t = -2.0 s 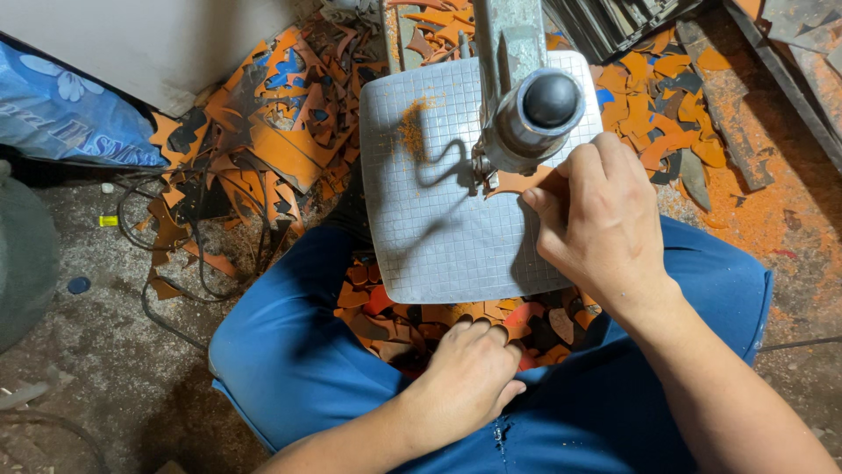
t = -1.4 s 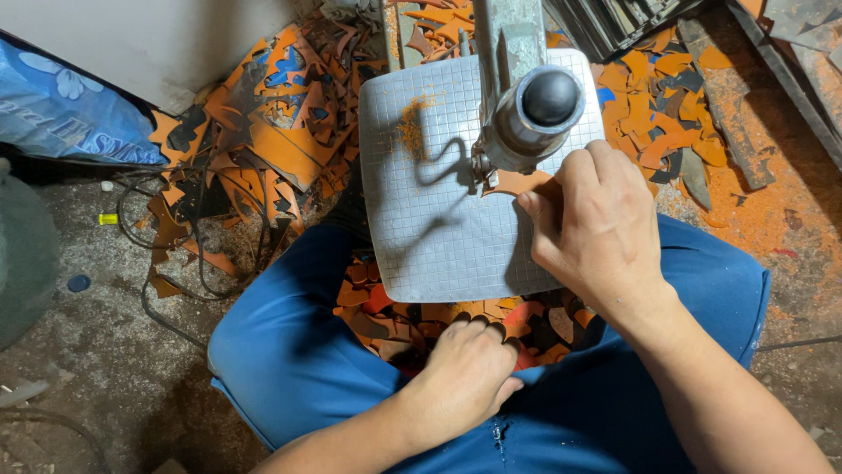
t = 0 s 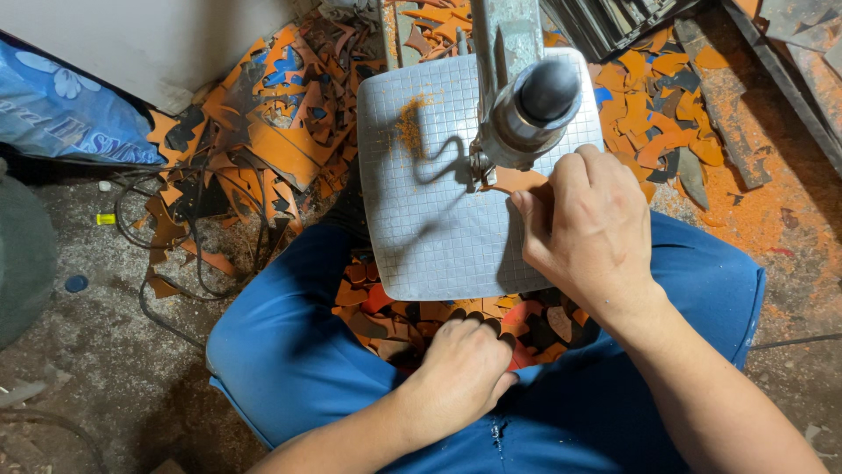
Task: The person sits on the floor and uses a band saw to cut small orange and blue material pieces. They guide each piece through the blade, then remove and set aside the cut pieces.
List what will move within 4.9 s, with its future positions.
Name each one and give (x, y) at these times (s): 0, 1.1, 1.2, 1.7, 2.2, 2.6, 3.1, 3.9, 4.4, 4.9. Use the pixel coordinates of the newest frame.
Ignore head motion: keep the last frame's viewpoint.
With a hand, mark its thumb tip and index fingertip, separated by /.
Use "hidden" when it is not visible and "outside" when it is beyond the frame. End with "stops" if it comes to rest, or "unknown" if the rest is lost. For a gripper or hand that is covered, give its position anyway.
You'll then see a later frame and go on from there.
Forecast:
curved tan-orange piece: (526, 183) (526, 180) (526, 180) (526, 178) (571, 175) (653, 106) hidden hidden hidden hidden
left hand: (512, 386)/(489, 369) (512, 382)/(490, 366) (512, 381)/(490, 366) (511, 379)/(490, 364) (508, 376)/(498, 345) (504, 373)/(491, 352) (486, 329)/(477, 322) (468, 295)/(457, 288) (480, 318)/(466, 310) (533, 346)/(510, 325)
right hand: (520, 198)/(559, 190) (516, 192)/(557, 188) (516, 192)/(557, 188) (516, 189)/(557, 185) (551, 182)/(603, 184) (706, 111)/(752, 101) (583, 455)/(592, 423) (519, 342)/(520, 340) (511, 349)/(517, 329) (569, 311)/(544, 282)

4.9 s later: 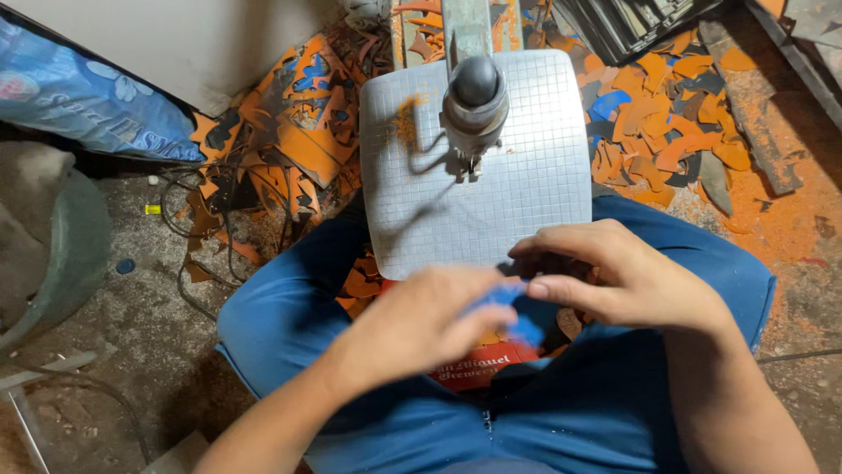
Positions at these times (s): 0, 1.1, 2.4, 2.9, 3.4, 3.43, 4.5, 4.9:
curved blue piece: (508, 311) (499, 231) (474, 207) (475, 206) (474, 205) (474, 205) (474, 198) (476, 197)
left hand: (504, 324)/(487, 306) (470, 269)/(465, 236) (462, 232)/(439, 191) (459, 229)/(441, 187) (458, 226)/(443, 185) (458, 225)/(443, 185) (472, 238)/(452, 196) (470, 228)/(457, 195)
right hand: (535, 291)/(517, 264) (529, 239)/(541, 242) (499, 242)/(503, 204) (492, 241)/(515, 216) (487, 238)/(517, 216) (487, 238)/(517, 217) (487, 229)/(514, 216) (484, 226)/(512, 213)

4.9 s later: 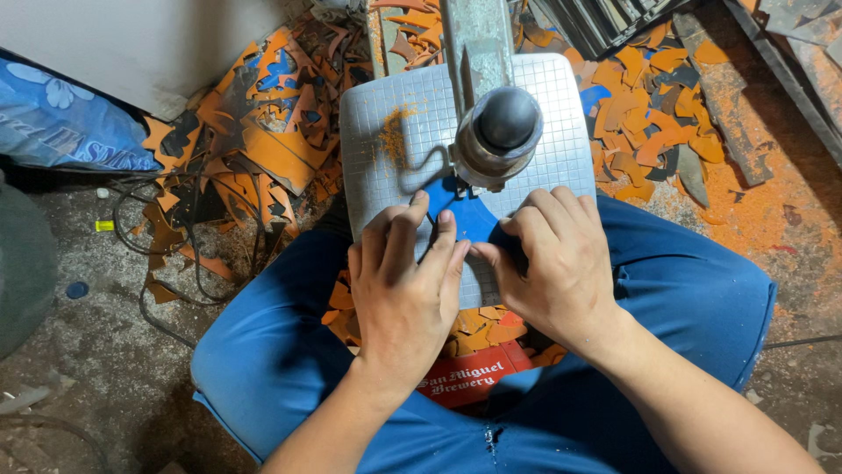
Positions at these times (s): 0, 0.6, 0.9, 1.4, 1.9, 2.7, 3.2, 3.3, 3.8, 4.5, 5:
curved blue piece: (470, 217) (472, 215) (473, 214) (473, 213) (472, 211) (467, 206) (467, 206) (467, 205) (467, 204) (466, 202) (462, 199)
left hand: (465, 251)/(450, 217) (465, 246)/(450, 212) (465, 246)/(449, 209) (463, 240)/(451, 205) (460, 236)/(450, 200) (457, 219)/(445, 187) (452, 212)/(447, 184) (450, 211)/(446, 184) (448, 210)/(442, 181) (448, 208)/(442, 176) (444, 202)/(442, 167)
right hand: (479, 247)/(509, 234) (482, 245)/(509, 230) (480, 245)/(509, 229) (477, 240)/(507, 226) (471, 238)/(503, 226) (467, 238)/(493, 220) (475, 244)/(494, 211) (475, 243)/(497, 201) (469, 241)/(504, 175) (466, 239)/(505, 179) (464, 237)/(498, 185)

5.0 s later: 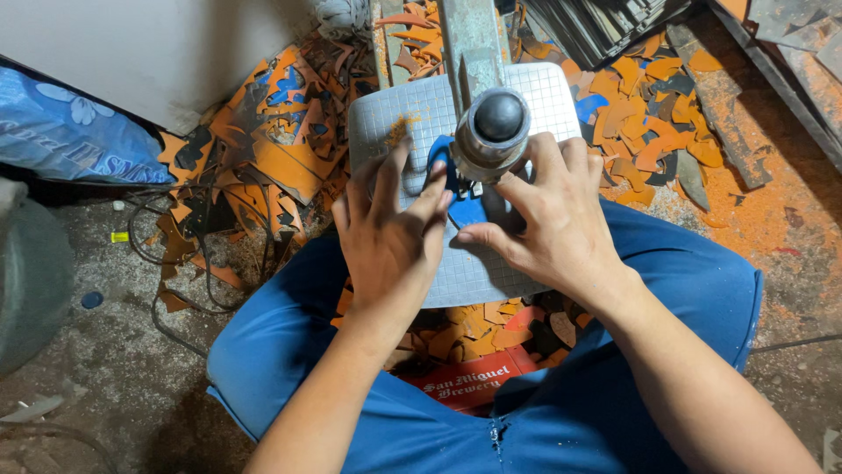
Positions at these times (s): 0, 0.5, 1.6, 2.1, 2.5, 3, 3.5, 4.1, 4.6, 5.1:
curved blue piece: (462, 200) (463, 196) (459, 189) (458, 189) (458, 188) (455, 188) (456, 187) (453, 182) (452, 178) (451, 175)
left hand: (444, 203)/(442, 169) (447, 199)/(443, 167) (444, 185)/(448, 153) (448, 183)/(449, 152) (445, 179)/(447, 153) (444, 174)/(446, 147) (467, 224)/(446, 175) (463, 221)/(444, 165) (464, 217)/(445, 162) (459, 209)/(443, 167)
right hand: (464, 237)/(497, 186) (464, 234)/(499, 189) (456, 229)/(486, 175) (456, 222)/(482, 170) (455, 223)/(484, 167) (481, 222)/(491, 171) (486, 222)/(491, 167) (485, 220)/(496, 173) (485, 219)/(498, 171) (489, 217)/(506, 177)

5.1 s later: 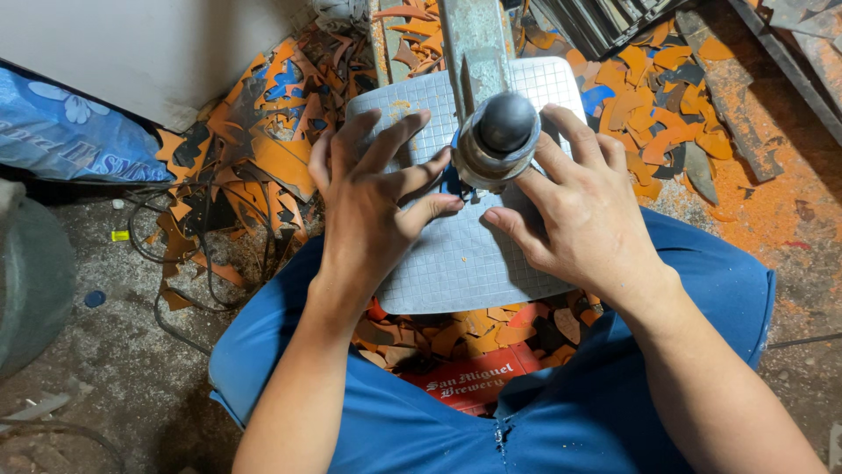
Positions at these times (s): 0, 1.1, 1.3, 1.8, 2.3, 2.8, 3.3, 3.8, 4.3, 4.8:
curved blue piece: (453, 172) (667, 98) (677, 67) stops
curved bright orange piece: hidden hidden hidden hidden (551, 407) (480, 250) (479, 247) (482, 273) (482, 264) (474, 235)
left hand: (461, 208)/(444, 165) (451, 450)/(477, 426) (479, 385)/(481, 371) (492, 301)/(486, 289) (507, 433)/(496, 403) (475, 280)/(449, 231) (467, 275)/(452, 247) (468, 298)/(459, 276) (469, 289)/(455, 268) (461, 259)/(448, 239)
right hand: (491, 217)/(508, 176) (633, 172)/(633, 173) (567, 256)/(581, 260) (542, 344)/(563, 333) (556, 346)/(531, 313) (524, 254)/(527, 243) (516, 282)/(508, 239) (521, 326)/(487, 284) (523, 306)/(503, 263) (512, 277)/(493, 231)

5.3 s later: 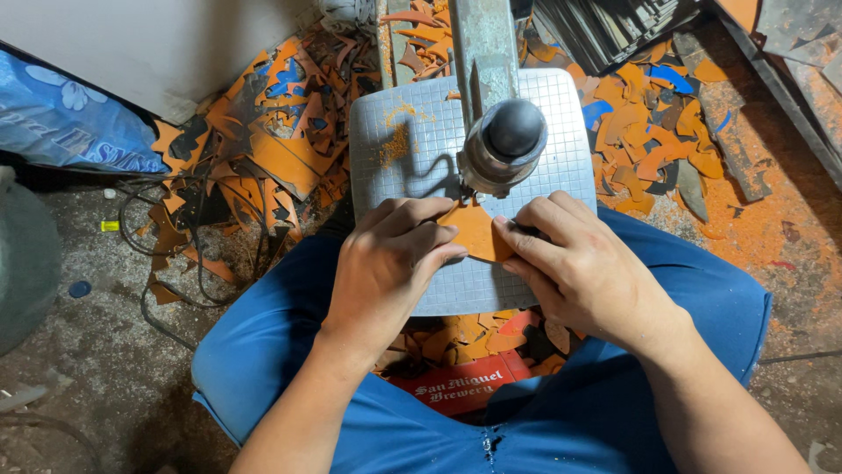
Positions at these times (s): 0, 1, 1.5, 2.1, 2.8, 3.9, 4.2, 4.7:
curved bright orange piece: (475, 233) (473, 231) (472, 227) (470, 224) (470, 219) (467, 214) stops
left hand: (462, 253)/(448, 237) (461, 244)/(447, 227) (455, 236)/(444, 222) (454, 233)/(443, 208) (448, 222)/(442, 199) (446, 217)/(432, 190) (445, 210)/(434, 184) (462, 239)/(439, 186)
right hand: (506, 272)/(492, 227) (503, 267)/(499, 231) (497, 264)/(497, 232) (493, 256)/(496, 231) (485, 251)/(493, 231) (475, 246)/(504, 233) stops

